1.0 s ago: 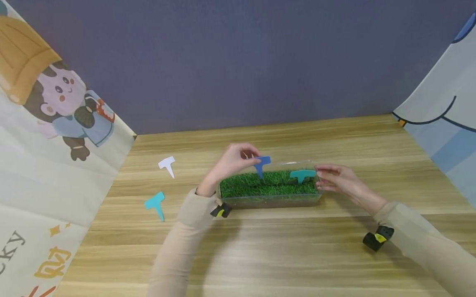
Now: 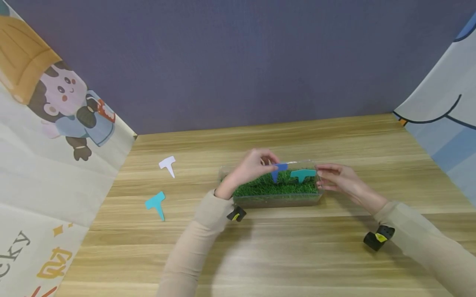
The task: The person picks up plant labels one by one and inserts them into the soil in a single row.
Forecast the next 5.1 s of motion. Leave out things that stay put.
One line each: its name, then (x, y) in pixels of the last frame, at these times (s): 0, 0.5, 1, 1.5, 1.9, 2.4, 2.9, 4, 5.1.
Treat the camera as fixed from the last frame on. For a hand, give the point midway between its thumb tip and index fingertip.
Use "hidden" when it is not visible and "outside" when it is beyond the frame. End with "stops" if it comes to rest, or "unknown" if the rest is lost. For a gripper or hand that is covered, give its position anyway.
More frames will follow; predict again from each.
left hand: (281, 168) (284, 171) (285, 171) (287, 164) (287, 165) (286, 166) (287, 167) (278, 165) (245, 166)
right hand: (322, 171) (322, 171) (322, 170) (322, 161) stops

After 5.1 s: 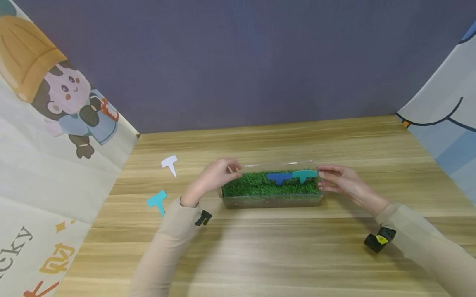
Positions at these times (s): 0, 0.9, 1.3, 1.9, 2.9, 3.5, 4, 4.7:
left hand: (243, 173) (221, 176) (210, 180) (191, 185) (170, 190) (165, 194) (162, 198) (160, 200)

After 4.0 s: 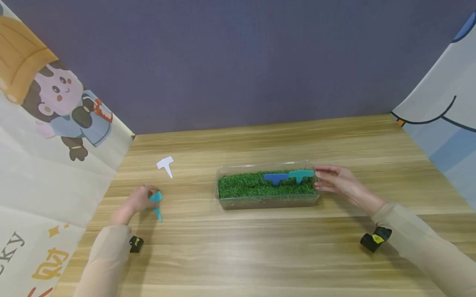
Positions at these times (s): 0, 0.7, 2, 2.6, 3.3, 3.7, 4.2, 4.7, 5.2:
teal T-shaped plant label: (155, 202) (156, 201) (158, 199) (170, 193) (181, 184) (188, 180) (196, 172) (209, 167) (227, 169)
left hand: (158, 200) (156, 202) (157, 193) (169, 186) (182, 177) (189, 173) (198, 165) (211, 159) (229, 162)

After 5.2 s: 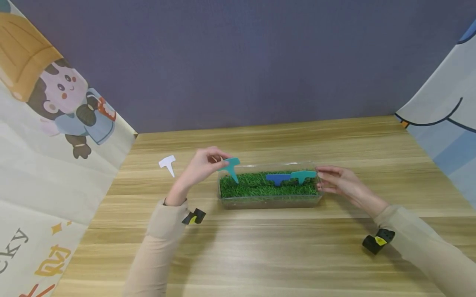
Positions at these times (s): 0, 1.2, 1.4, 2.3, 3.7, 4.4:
teal T-shaped plant label: (231, 167) (253, 172) (254, 173) (255, 177) stops
left hand: (231, 162) (257, 168) (258, 169) (260, 174) (261, 176) (257, 176)

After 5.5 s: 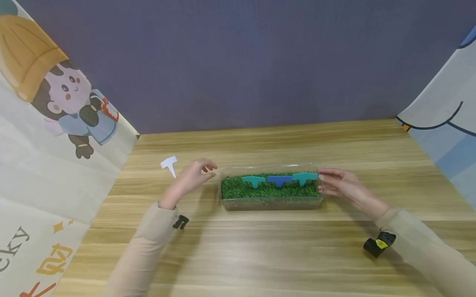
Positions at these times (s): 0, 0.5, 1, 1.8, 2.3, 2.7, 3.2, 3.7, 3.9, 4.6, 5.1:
left hand: (217, 171) (201, 168) (187, 165) (173, 161) (171, 160) (171, 161) (172, 162) (171, 164) (171, 166) (171, 162) (169, 160)

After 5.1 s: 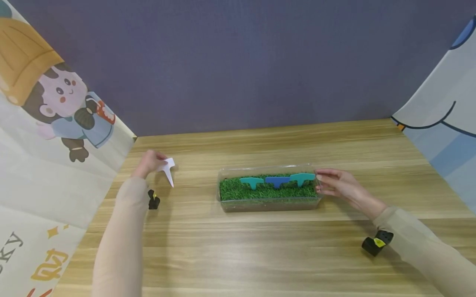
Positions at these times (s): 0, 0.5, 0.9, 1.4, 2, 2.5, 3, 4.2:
white T-shaped plant label: (167, 167) (172, 165) (180, 163) (191, 160) (203, 157) (215, 162) (221, 168) (228, 179)
left hand: (166, 162) (171, 159) (181, 157) (192, 155) (203, 154) (216, 158) (222, 165) (230, 178)

